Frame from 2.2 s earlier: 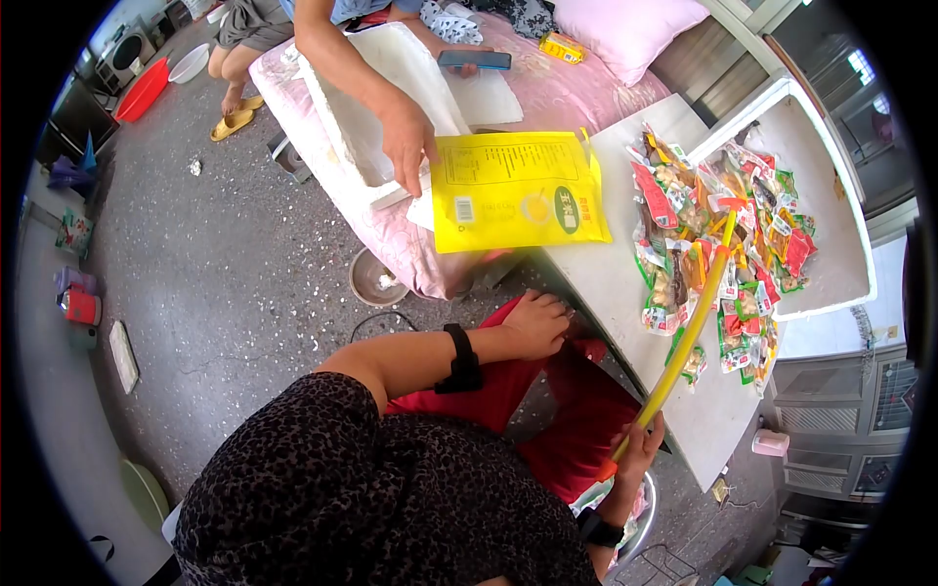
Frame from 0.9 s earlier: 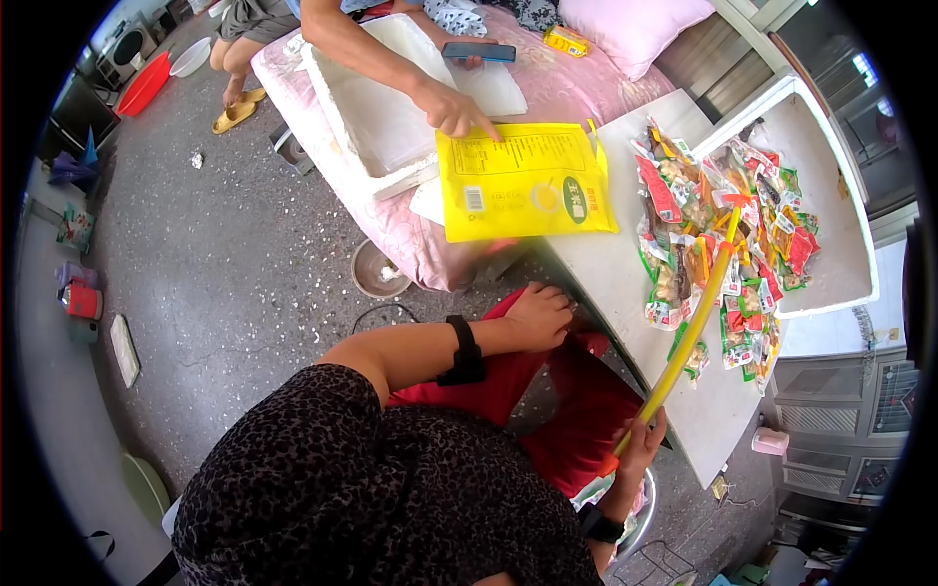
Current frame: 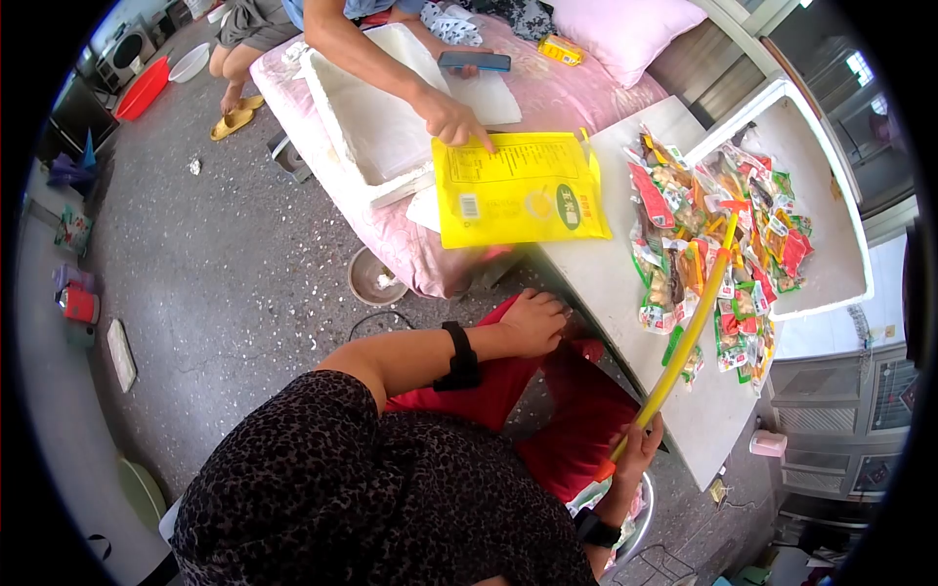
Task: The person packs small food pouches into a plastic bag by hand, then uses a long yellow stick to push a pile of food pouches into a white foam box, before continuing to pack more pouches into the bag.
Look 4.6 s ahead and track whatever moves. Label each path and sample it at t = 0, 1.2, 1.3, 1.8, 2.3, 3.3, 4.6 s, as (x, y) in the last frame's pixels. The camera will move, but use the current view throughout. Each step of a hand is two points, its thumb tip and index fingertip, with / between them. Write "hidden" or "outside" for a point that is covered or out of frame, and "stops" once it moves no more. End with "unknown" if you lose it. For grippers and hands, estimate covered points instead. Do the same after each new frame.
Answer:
yellow toy rake with orange ends: (692, 331) (712, 345) (713, 358) (745, 362) (736, 375) (715, 423) (722, 446)
pile of small food pouches: (715, 249) (715, 249) (715, 249) (715, 248) (724, 258) (727, 271) (724, 276)
right hand: (637, 426)/(657, 410) (649, 434)/(668, 419) (656, 435)/(676, 420) (712, 404)/(725, 395) (692, 438)/(706, 426) (656, 491)/(675, 477) (673, 494)/(688, 485)

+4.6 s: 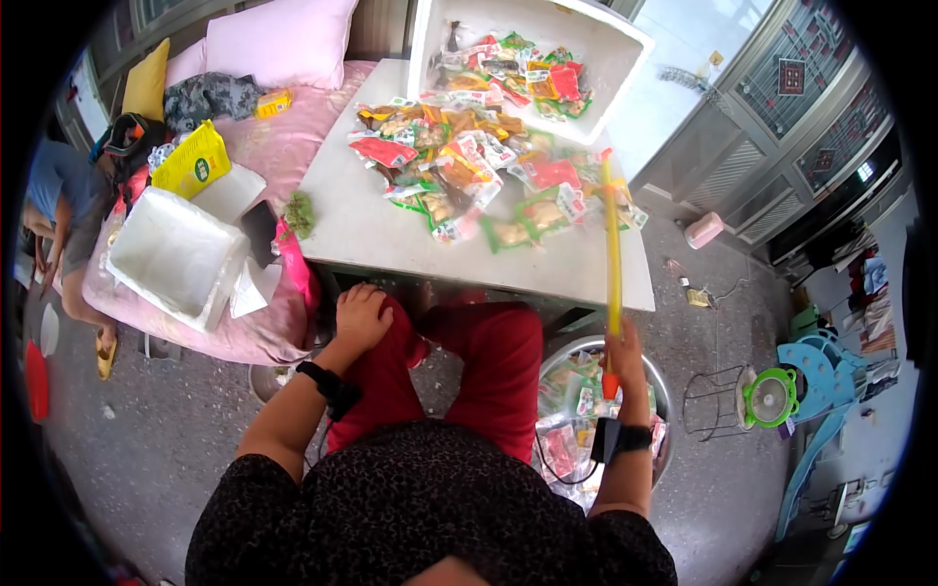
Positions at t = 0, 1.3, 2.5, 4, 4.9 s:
yellow toy rake with orange ends: (613, 264) (616, 347) (500, 172) (509, 195) (487, 183)
pile of small food pouches: (491, 149) (508, 164) (483, 153) (478, 142) (474, 147)
right hand: (609, 336)/(619, 318) (578, 446)/(595, 430) (510, 228)/(519, 209) (537, 289)/(543, 261) (515, 262)/(521, 240)

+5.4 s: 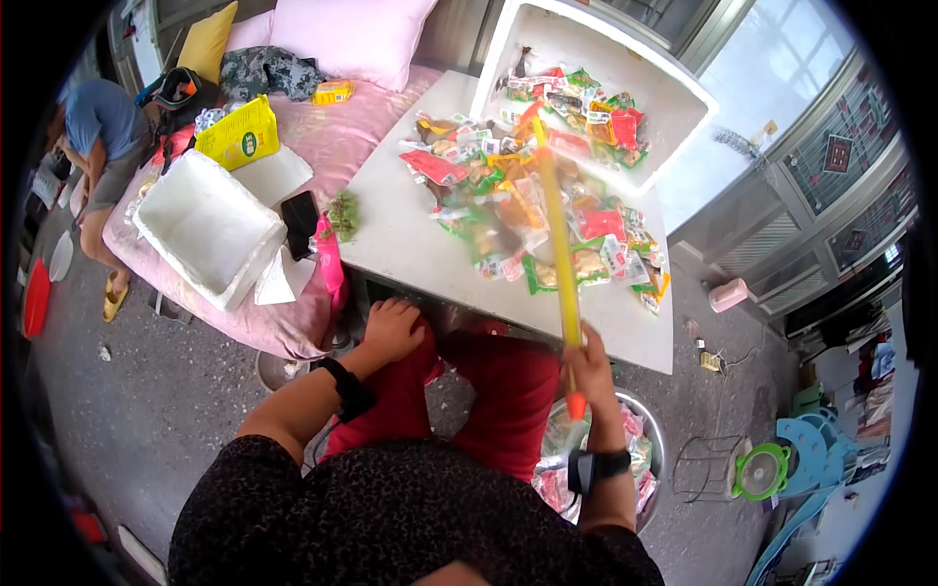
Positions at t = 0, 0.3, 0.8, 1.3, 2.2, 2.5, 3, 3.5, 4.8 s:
yellow toy rake with orange ends: (560, 246) (557, 196) (571, 262) (587, 289) (624, 191) (640, 220) (612, 191) (618, 242) (625, 289)
right hand: (568, 350)/(580, 323) (565, 251)/(575, 234) (587, 359)/(596, 334) (587, 405)/(600, 376) (620, 236)/(626, 227) (643, 274)/(649, 262) (617, 244)/(620, 239) (626, 325)/(633, 308) (628, 375)/(639, 353)

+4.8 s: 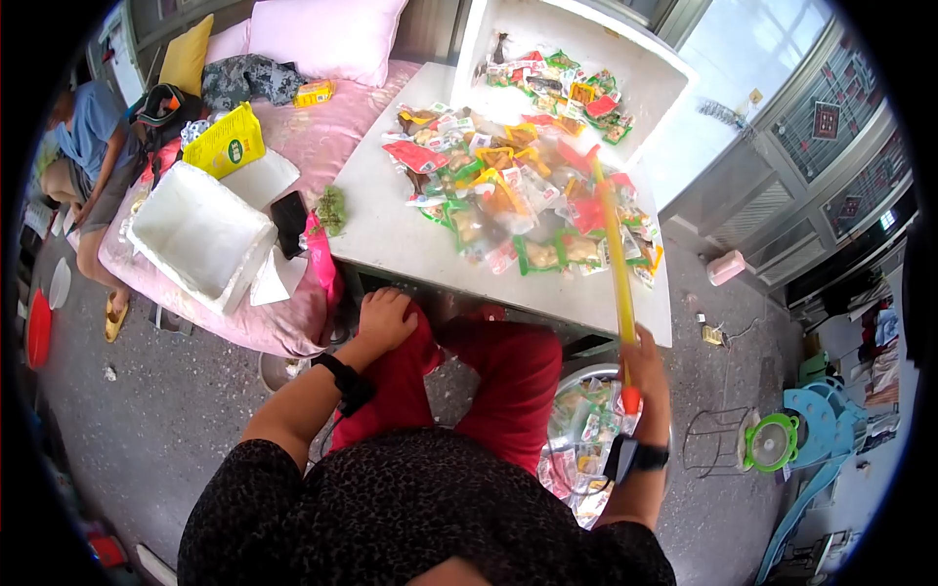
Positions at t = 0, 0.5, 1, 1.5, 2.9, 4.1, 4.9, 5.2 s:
yellow toy rake with orange ends: (616, 261) (587, 189) (593, 240) (602, 231) (592, 262) (389, 164) (348, 138) (347, 137)
left hand: (412, 316)/(406, 300) (412, 320)/(405, 303) (425, 328)/(422, 306) (426, 385)/(433, 357) (431, 387)/(437, 362) (428, 255)/(430, 261) (387, 191)/(382, 179) (283, 217)/(278, 211)
right hand: (625, 347)/(635, 325) (592, 236)/(600, 223) (607, 333)/(614, 312) (598, 307)/(605, 292) (600, 347)/(603, 331) (457, 283)/(459, 270) (486, 324)/(485, 315) (490, 328)/(489, 318)

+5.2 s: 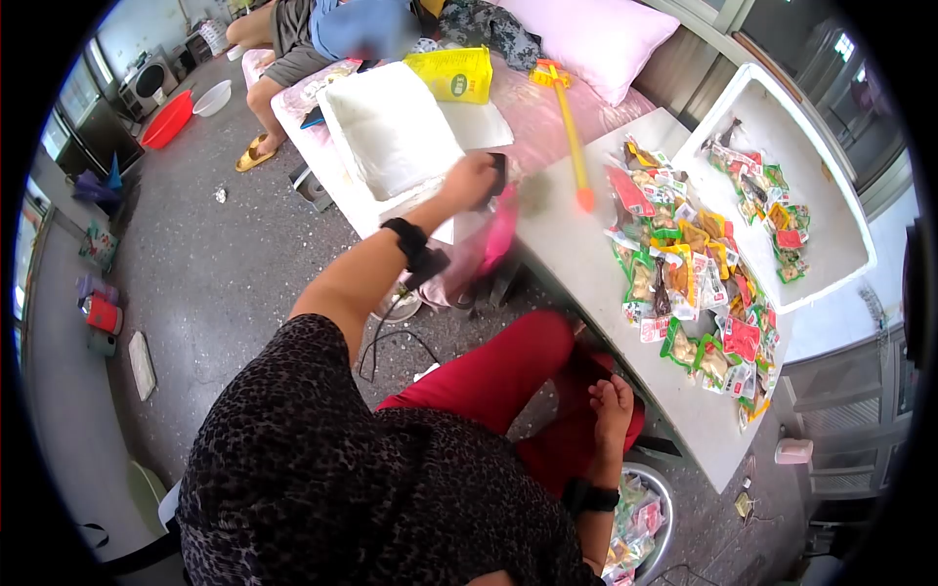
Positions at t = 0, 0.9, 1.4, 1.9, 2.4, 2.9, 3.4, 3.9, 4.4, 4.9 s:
clear plastic bag: hidden (409, 192) (434, 230) (533, 329) (533, 330) (550, 334) (584, 263) (611, 260) (612, 263) (600, 256)
left hand: (492, 172)/(490, 164) (406, 165)/(404, 166) (452, 187)/(448, 185) (544, 362)/(538, 363) (543, 358)/(543, 361) (544, 365)/(553, 354) (583, 303)/(584, 299) (603, 299)/(599, 294) (605, 304)/(600, 299) (608, 312)/(615, 300)
right hand: (610, 385)/(612, 375) (604, 384)/(605, 375) (606, 373)/(608, 362) (552, 352)/(551, 346) (567, 361)/(564, 363) (568, 360)/(565, 363) (601, 322)/(599, 323) (657, 288)/(671, 282) (653, 289)/(673, 279) (669, 316)/(687, 317)

